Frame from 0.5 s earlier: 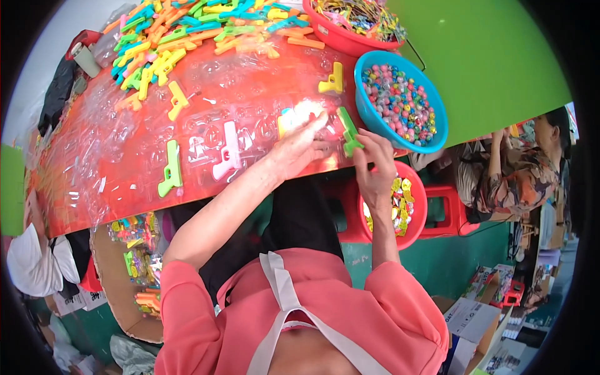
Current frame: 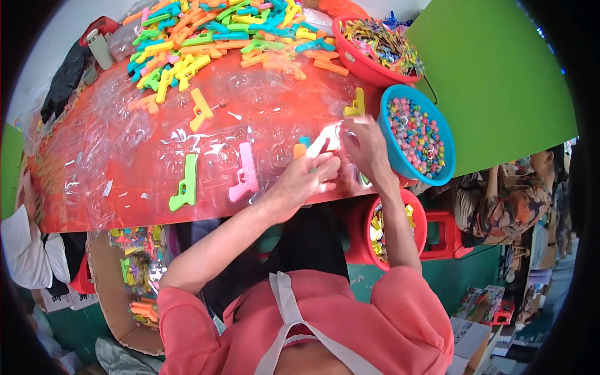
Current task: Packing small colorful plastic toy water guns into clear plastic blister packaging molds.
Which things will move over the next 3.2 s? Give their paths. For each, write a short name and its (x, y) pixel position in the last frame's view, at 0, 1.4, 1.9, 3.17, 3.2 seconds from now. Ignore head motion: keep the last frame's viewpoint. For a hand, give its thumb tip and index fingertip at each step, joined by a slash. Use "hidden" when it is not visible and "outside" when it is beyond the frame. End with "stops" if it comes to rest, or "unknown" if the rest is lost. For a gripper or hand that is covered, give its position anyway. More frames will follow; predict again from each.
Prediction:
blue toy water gun: hidden (310, 49) (301, 33) (332, 148) (332, 148)
clear plastic blister mold: (333, 139) (250, 96) (254, 113) (305, 136) (300, 131)
left hand: (338, 159)/(323, 141) (221, 108)/(221, 98) (229, 134)/(225, 107) (276, 135)/(274, 118) (287, 127)/(283, 111)
right hand: (344, 136)/(343, 125) (318, 36)/(312, 36) (307, 39)/(314, 31) (326, 79)/(326, 75) (332, 66)/(333, 61)

